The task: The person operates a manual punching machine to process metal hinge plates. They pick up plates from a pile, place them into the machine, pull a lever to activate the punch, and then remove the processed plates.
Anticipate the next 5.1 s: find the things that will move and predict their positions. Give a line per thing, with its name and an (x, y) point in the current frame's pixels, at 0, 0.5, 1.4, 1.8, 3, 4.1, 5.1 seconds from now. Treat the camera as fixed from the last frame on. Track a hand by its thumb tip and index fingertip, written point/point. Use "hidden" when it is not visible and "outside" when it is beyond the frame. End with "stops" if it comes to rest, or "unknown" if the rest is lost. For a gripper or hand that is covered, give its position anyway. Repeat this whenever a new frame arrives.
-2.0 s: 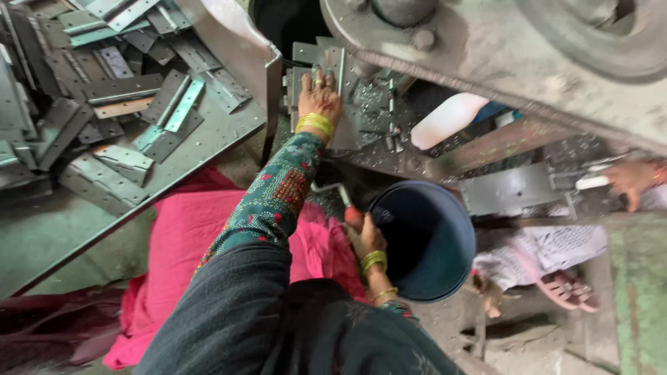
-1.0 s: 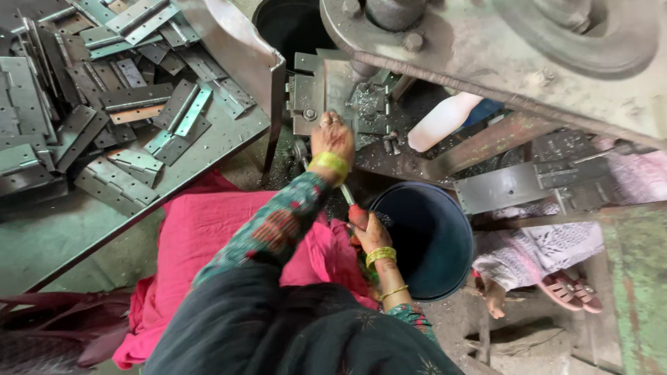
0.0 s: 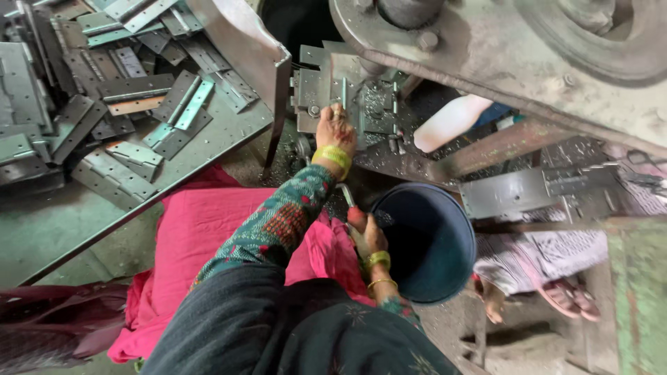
steel hinge plate: (344, 98) (346, 87) (345, 73) (345, 73) (345, 73) hidden hidden
steel hinge plate with coppery sheen: (134, 95) (134, 95) (134, 95) (157, 116) (344, 119) (346, 85) (361, 114)
left hand: (341, 121)/(334, 126) (342, 113)/(338, 106) (193, 120)/(181, 102) (196, 127)/(194, 116) (337, 140)/(337, 127) (340, 107)/(338, 110) (366, 139)/(369, 128)
right hand: (347, 222)/(368, 212) (346, 225)/(367, 215) (351, 226)/(371, 212) (351, 223)/(368, 214) (348, 227)/(362, 227) (351, 226)/(368, 217) (346, 228)/(363, 205)

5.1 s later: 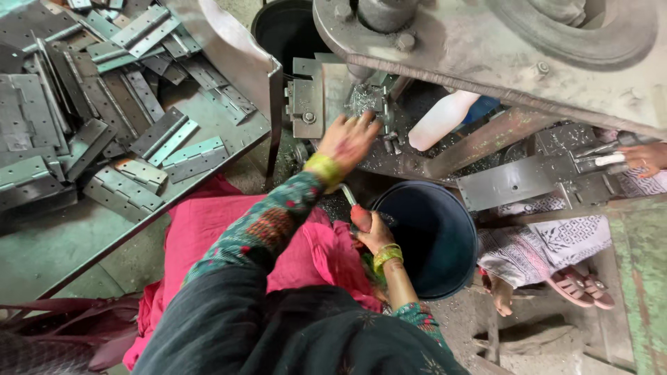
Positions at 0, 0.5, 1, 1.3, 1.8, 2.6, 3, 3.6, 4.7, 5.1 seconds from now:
steel hinge plate with coppery sheen: (354, 117) (341, 128) (337, 111) (337, 106) (339, 92) (336, 78) stops
steel hinge plate: (195, 158) (195, 158) (195, 158) (195, 158) (195, 158) (195, 158) (196, 151) (316, 128) (338, 120) (339, 119)
left hand: (362, 141)/(364, 131) (341, 149)/(336, 146) (342, 136)/(336, 137) (341, 131)/(336, 133) (335, 118)/(333, 115) (193, 150)/(190, 133) (203, 162)/(193, 140) (300, 140)/(305, 128) (331, 141)/(327, 135) (321, 157)/(321, 132)
right hand: (349, 231)/(365, 208) (362, 225)/(372, 215) (355, 226)/(371, 215) (350, 226)/(369, 216) (352, 230)/(370, 217) (353, 228)/(373, 214) stops

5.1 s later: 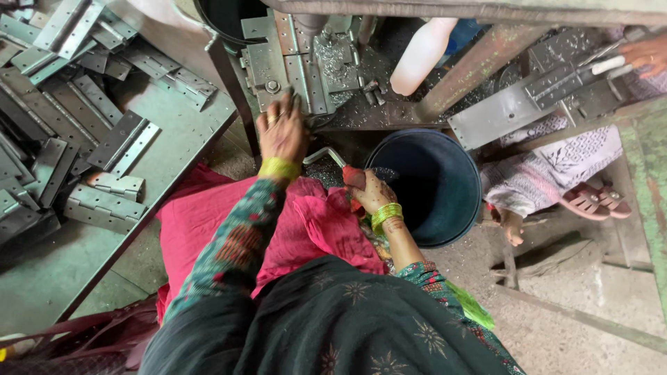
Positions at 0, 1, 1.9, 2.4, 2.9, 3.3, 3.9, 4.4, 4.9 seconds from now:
bunch of gray finger guards: hidden (367, 97) (375, 114) (293, 130) outside hidden hidden hidden hidden
left hand: (301, 125)/(294, 98) (168, 212)/(156, 201) (173, 209)/(163, 199) (210, 175)/(177, 164) (224, 172)/(192, 158) (233, 175)/(202, 162) (238, 177)/(205, 160) (235, 176)/(204, 158) (181, 181)/(152, 169)
right hand: (347, 188)/(363, 177) (362, 106)/(372, 76) (388, 93)/(376, 94) (306, 100)/(278, 102) outside outside unknown

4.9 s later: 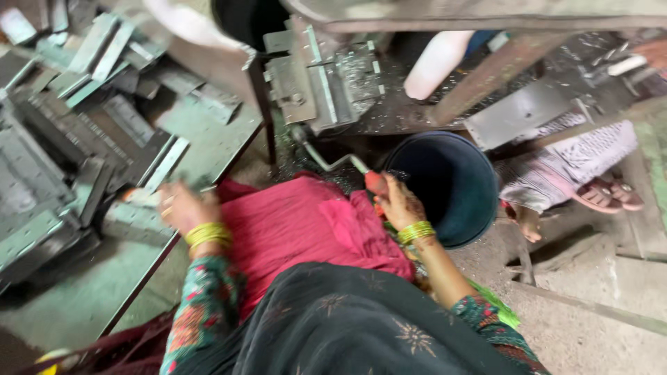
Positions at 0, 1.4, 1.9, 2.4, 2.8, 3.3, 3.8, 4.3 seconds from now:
steel hinge plate: (329, 96) (329, 96) (326, 94) (320, 79) (320, 80) (320, 79) (317, 62) (316, 64)
left hand: (204, 192)/(176, 182) (307, 135)/(305, 108) (330, 128)/(324, 119) (327, 116)/(317, 101) (321, 108)/(315, 99) (319, 104)/(316, 92) (313, 85)/(311, 87) (320, 100)/(319, 100)
right hand: (377, 197)/(386, 172) (371, 202)/(379, 182) (369, 198)/(377, 184) (362, 200)/(375, 186) (361, 198)/(374, 182) (361, 193)/(372, 183) (366, 198)/(381, 182) (371, 193)/(381, 181)

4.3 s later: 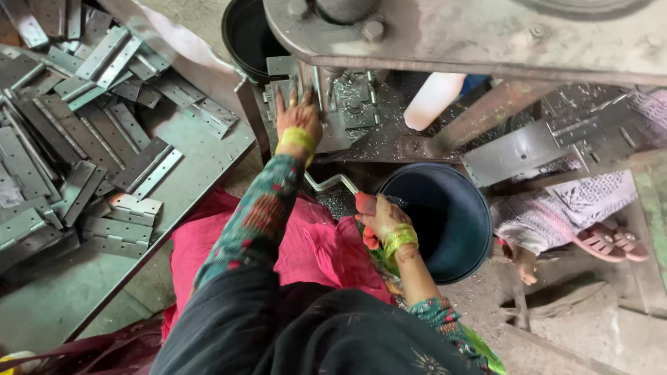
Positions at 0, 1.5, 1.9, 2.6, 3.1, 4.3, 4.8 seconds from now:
steel hinge plate: (316, 89) (323, 118) (325, 118) (325, 118) (326, 117) (322, 92) (315, 78)
left hand: (319, 123)/(319, 122) (325, 137)/(324, 128) (329, 146)/(327, 133) (329, 142)/(325, 129) (327, 139)/(327, 131) (325, 114)/(324, 109) (300, 89)/(294, 88)

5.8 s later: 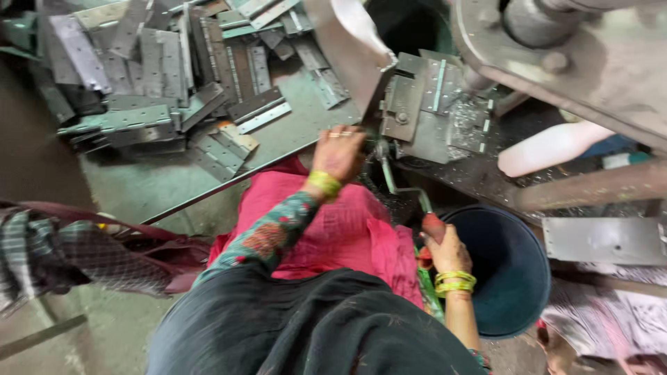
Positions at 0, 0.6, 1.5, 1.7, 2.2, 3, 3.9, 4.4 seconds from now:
bent metal lever with red handle: (432, 226) (426, 228) (426, 227) (426, 227) (418, 226) stops
steel hinge plate with one dark and one shiny leaf: (260, 110) (276, 117) (284, 123) (286, 124) (321, 129) (425, 132) (426, 113) (426, 115)
left hand: (352, 148)/(355, 137) (269, 109)/(269, 101) (274, 120)/(269, 100) (271, 121)/(269, 105) (303, 129)/(310, 119) (407, 147)/(410, 139) (409, 130)/(402, 129) (407, 141)/(399, 138)
right hand: (421, 234)/(441, 228) (414, 237)/(438, 228) (413, 235)/(437, 226) (413, 235)/(436, 227) (407, 233)/(427, 226) (407, 235)/(425, 229) (405, 234)/(423, 233) (405, 233)/(427, 227)

